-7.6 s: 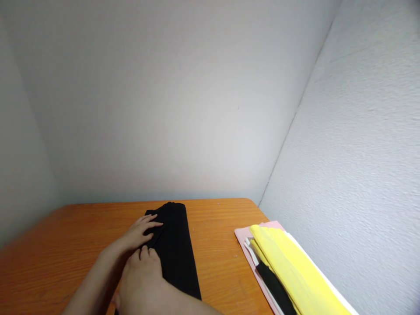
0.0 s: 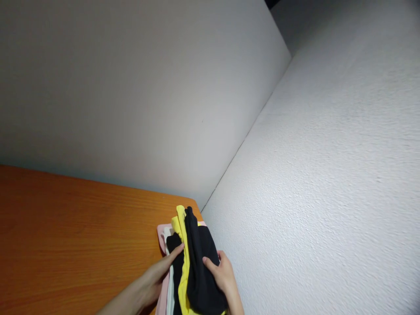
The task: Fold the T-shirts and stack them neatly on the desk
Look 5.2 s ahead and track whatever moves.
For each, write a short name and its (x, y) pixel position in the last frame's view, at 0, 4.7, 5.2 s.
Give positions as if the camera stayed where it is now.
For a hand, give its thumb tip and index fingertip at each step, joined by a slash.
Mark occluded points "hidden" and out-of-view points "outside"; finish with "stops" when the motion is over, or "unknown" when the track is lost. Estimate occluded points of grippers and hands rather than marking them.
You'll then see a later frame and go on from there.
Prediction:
black T-shirt: (202, 267) outside outside
yellow T-shirt: (184, 262) outside outside
black T-shirt: (177, 267) outside (1, 85)
right hand: (206, 257)/(210, 255) outside outside

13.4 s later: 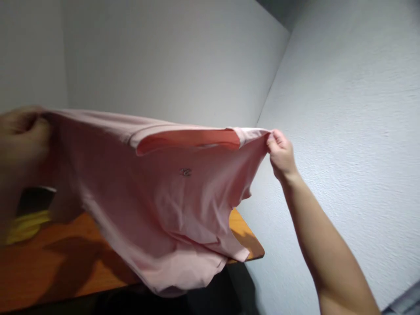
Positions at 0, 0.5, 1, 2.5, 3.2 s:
pink T-shirt: (167, 201) (198, 168) (176, 185) (172, 213) (172, 213)
right hand: (267, 136)/(264, 144) (303, 115)/(306, 133) (237, 140)/(239, 146) (198, 188)/(201, 183) (177, 211)/(183, 199)

